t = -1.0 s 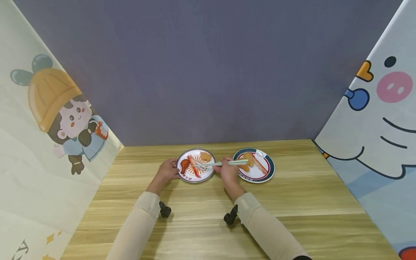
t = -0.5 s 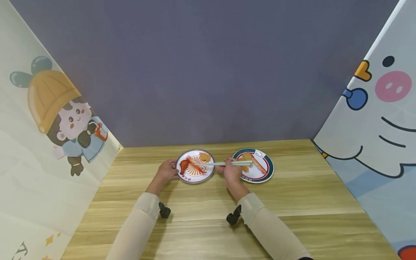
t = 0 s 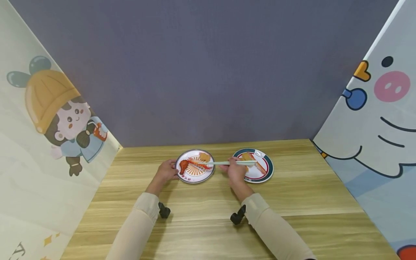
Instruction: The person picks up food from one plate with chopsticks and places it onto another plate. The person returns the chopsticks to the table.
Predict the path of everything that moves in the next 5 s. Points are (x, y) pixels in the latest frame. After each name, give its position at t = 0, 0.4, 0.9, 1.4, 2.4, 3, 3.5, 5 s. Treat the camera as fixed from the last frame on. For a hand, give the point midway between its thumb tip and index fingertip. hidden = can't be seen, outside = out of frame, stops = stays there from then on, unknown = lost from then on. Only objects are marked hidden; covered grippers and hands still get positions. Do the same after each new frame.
pale green chopsticks: (231, 163) (235, 162) (240, 162) (249, 161) (274, 163) (288, 166) (296, 169) (274, 160)
red-orange toy shrimp: (199, 164) (202, 163) (208, 161) (218, 158) (240, 155) (254, 155) (261, 156) (261, 164)
right hand: (232, 159) (236, 158) (242, 158) (254, 156) (278, 158) (292, 161) (300, 163) (276, 156)

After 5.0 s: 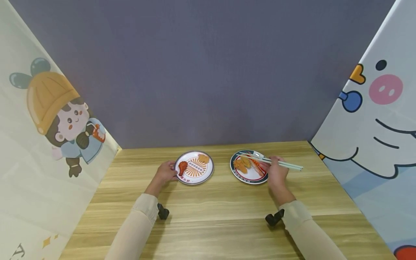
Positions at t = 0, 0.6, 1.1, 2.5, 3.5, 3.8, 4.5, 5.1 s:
pale green chopsticks: (272, 162) (257, 158) (249, 156) (226, 155) (226, 155) (229, 155) (240, 154) (257, 155)
golden toy chicken piece: (203, 158) (203, 158) (203, 158) (203, 158) (203, 157) (205, 156) (212, 155) (225, 153)
right hand: (274, 157) (260, 154) (249, 151) (223, 150) (226, 150) (229, 149) (241, 148) (260, 149)

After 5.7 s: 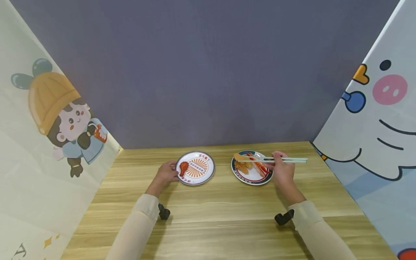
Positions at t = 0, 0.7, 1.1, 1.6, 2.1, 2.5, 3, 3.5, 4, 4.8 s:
pale green chopsticks: (274, 160) (287, 168) (290, 169) (286, 167) (272, 165) (262, 163) (249, 163) (239, 163) (230, 164) (213, 167)
golden toy chicken piece: (239, 157) (250, 167) (252, 174) stops
right hand: (276, 153) (290, 161) (293, 162) (288, 161) (275, 159) (264, 158) (252, 157) (241, 157) (231, 159) (216, 161)

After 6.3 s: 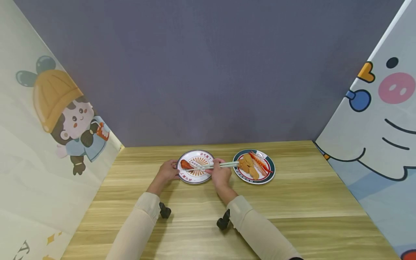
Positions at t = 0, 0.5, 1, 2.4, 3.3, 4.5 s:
pale green chopsticks: (214, 166) (218, 166) (227, 165) (259, 170) (277, 174) (269, 175)
reddish-brown toy drumstick: (187, 165) (188, 164) (196, 163) (223, 167) (241, 172) (242, 172)
right hand: (216, 161) (221, 160) (230, 159) (262, 163) (282, 168) (268, 170)

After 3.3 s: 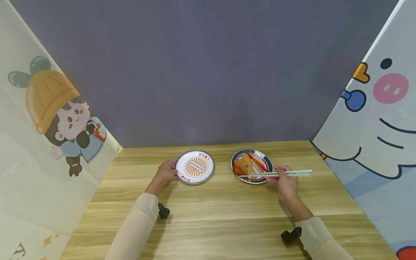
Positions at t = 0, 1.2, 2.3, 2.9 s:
pale green chopsticks: (275, 174) (268, 175) (238, 201) (231, 211)
right hand: (280, 168) (267, 170) (231, 199) (230, 212)

